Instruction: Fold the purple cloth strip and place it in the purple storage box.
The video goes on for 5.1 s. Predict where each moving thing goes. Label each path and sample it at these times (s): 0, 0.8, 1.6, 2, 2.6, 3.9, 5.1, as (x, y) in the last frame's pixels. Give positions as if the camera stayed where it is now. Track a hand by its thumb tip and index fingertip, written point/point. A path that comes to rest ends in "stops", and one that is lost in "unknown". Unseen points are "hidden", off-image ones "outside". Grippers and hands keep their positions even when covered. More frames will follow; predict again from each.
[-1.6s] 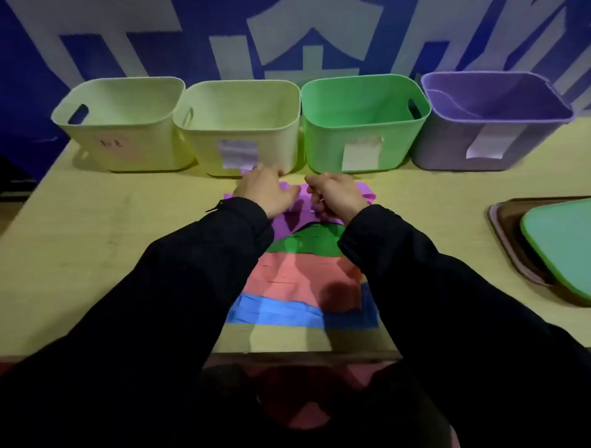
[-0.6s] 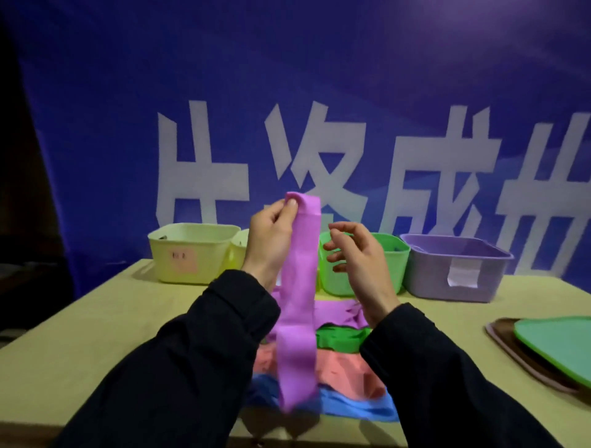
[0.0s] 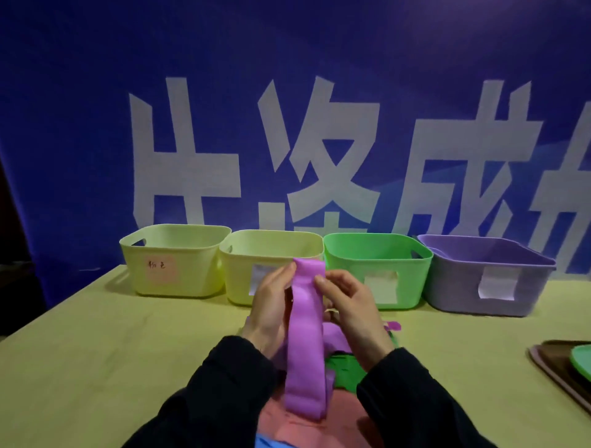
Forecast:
purple cloth strip: (306, 337) (314, 345) (317, 347) (314, 353) (313, 352) (309, 318) (336, 319)
left hand: (294, 258)/(314, 267) (312, 285)/(325, 285) (309, 288)/(316, 277) (312, 289)/(316, 286) (313, 294)/(318, 288) (308, 285)/(316, 285) (326, 302)/(324, 286)
right hand: (314, 281)/(313, 283) (332, 282)/(331, 286) (323, 291)/(323, 284) (323, 294)/(322, 288) (324, 294)/(320, 288) (332, 285)/(326, 269) (328, 303)/(330, 295)

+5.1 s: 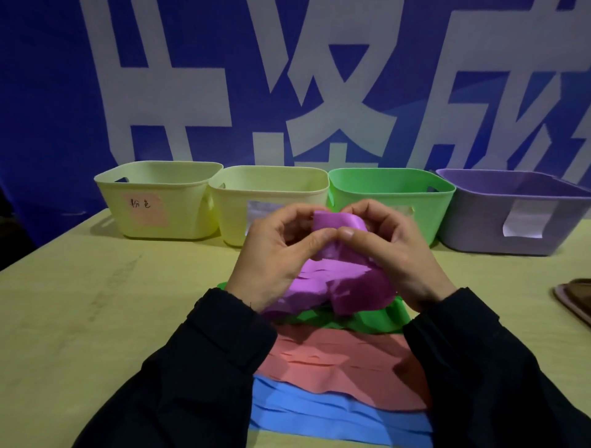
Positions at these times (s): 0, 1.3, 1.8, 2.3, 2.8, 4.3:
purple cloth strip: (346, 254) (342, 256) (351, 245) (344, 239) (351, 246) (340, 248)
left hand: (334, 235)/(332, 216) (319, 224)/(319, 205) (309, 216)/(310, 199) (308, 215)/(321, 203) (321, 223)/(323, 206) (325, 224)/(333, 214)
right hand: (337, 235)/(339, 226) (334, 239)/(350, 242) (341, 232)/(344, 235) (324, 245)/(317, 223) (343, 231)/(341, 230) (337, 227)/(328, 226)

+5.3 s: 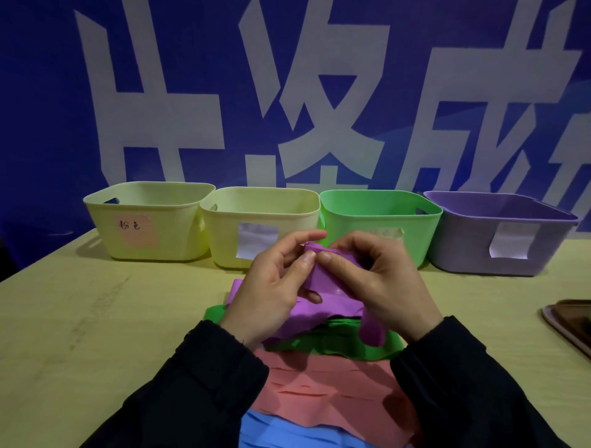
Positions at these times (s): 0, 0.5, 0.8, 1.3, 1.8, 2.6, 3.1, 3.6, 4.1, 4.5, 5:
purple cloth strip: (328, 279) (328, 275) (330, 271) (334, 267) (343, 265) (341, 254) (338, 256) (336, 262) (334, 267) (332, 270) (330, 271)
left hand: (312, 255)/(328, 240) (317, 254)/(325, 243) (304, 253)/(314, 229) (305, 251)/(311, 227) (299, 250)/(299, 232) (303, 246)/(303, 228) (310, 249)/(304, 226) (312, 259)/(303, 236) (319, 261)/(310, 240) (326, 258)/(323, 242) (325, 260)/(326, 245)
right hand: (319, 255)/(325, 260) (323, 261)/(333, 262) (338, 265)/(343, 267) (343, 277)/(354, 276) (371, 269)/(377, 269) (375, 254)/(367, 244) (370, 251)/(364, 243) (357, 256)/(354, 251) (348, 263)/(344, 261) (340, 266)/(334, 261) (338, 273)/(333, 268)

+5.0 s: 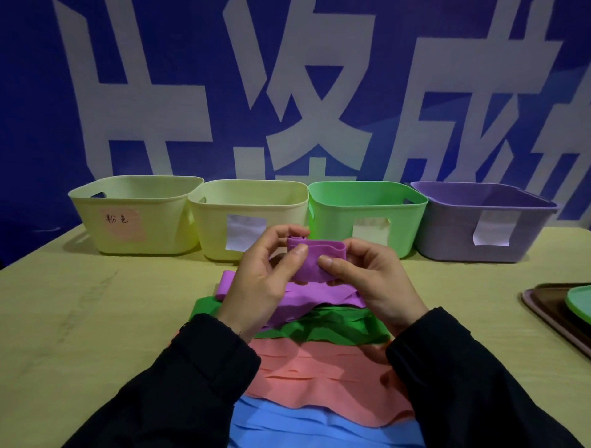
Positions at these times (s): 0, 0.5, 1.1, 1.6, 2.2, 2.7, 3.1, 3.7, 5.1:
purple cloth strip: (315, 259) (318, 256) (312, 253) (314, 249) (330, 248) (457, 221) (495, 220) (465, 200) hidden
left hand: (310, 248)/(311, 233) (311, 251)/(307, 230) (308, 249)/(305, 228) (309, 251)/(317, 228) (331, 243)/(333, 232) (464, 211)/(465, 214) (493, 215)/(487, 215) (468, 207)/(472, 194) (278, 264)/(253, 268)
right hand: (323, 261)/(318, 257) (329, 254)/(325, 253) (324, 256)/(321, 256) (321, 250)/(323, 247) (338, 251)/(343, 245) (459, 231)/(467, 234) (497, 224)/(496, 221) (472, 190)/(477, 192) (308, 280)/(306, 287)

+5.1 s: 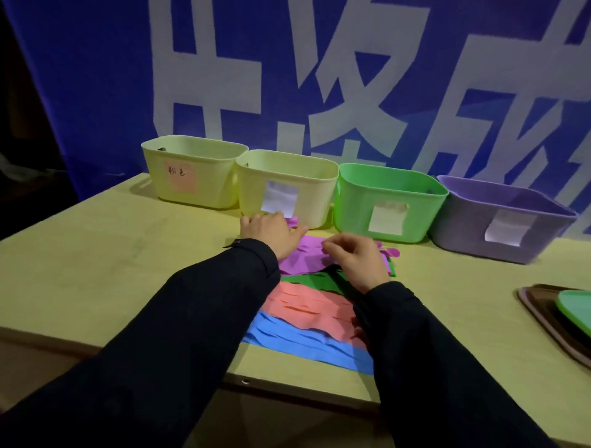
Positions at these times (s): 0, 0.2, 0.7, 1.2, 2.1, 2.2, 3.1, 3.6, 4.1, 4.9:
purple cloth strip: (297, 235) (294, 228) (335, 209) (322, 226) (290, 215) (292, 216) (310, 252) (327, 263) (326, 253) (327, 249)
left hand: (304, 228)/(281, 228) (283, 224)/(280, 226) (329, 179)/(339, 176) (322, 197)/(335, 192) (250, 160)/(260, 150) (259, 164)/(258, 152) (312, 188)/(325, 186) (344, 227)/(355, 240) (335, 214)/(340, 205) (328, 211)/(334, 204)
right hand: (327, 243)/(324, 248) (328, 236)/(325, 241) (349, 182)/(342, 179) (330, 210)/(326, 194) (314, 245)/(315, 251) (316, 248)/(320, 248) (352, 208)/(346, 205) (341, 218)/(339, 222) (346, 213)/(341, 214) (342, 215)/(340, 213)

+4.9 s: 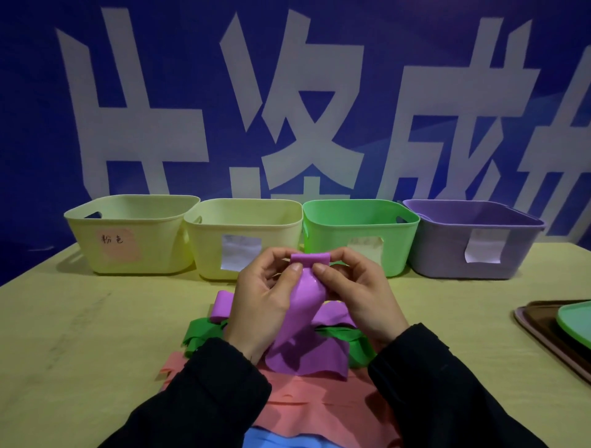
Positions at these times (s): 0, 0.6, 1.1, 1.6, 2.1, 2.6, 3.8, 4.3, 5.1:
left hand: (298, 265)/(302, 257) (302, 267)/(309, 259) (302, 259)/(301, 259) (299, 257)/(309, 256) (309, 266)/(319, 257) (303, 265)/(319, 258) (297, 269)/(309, 261) stops
right hand: (315, 268)/(312, 265) (314, 267)/(313, 264) (306, 275)/(296, 256) (314, 261)/(305, 235) (315, 261)/(313, 265) (311, 263)/(313, 261) (311, 270)/(313, 265) (320, 260)/(314, 259) (318, 261)/(312, 260)

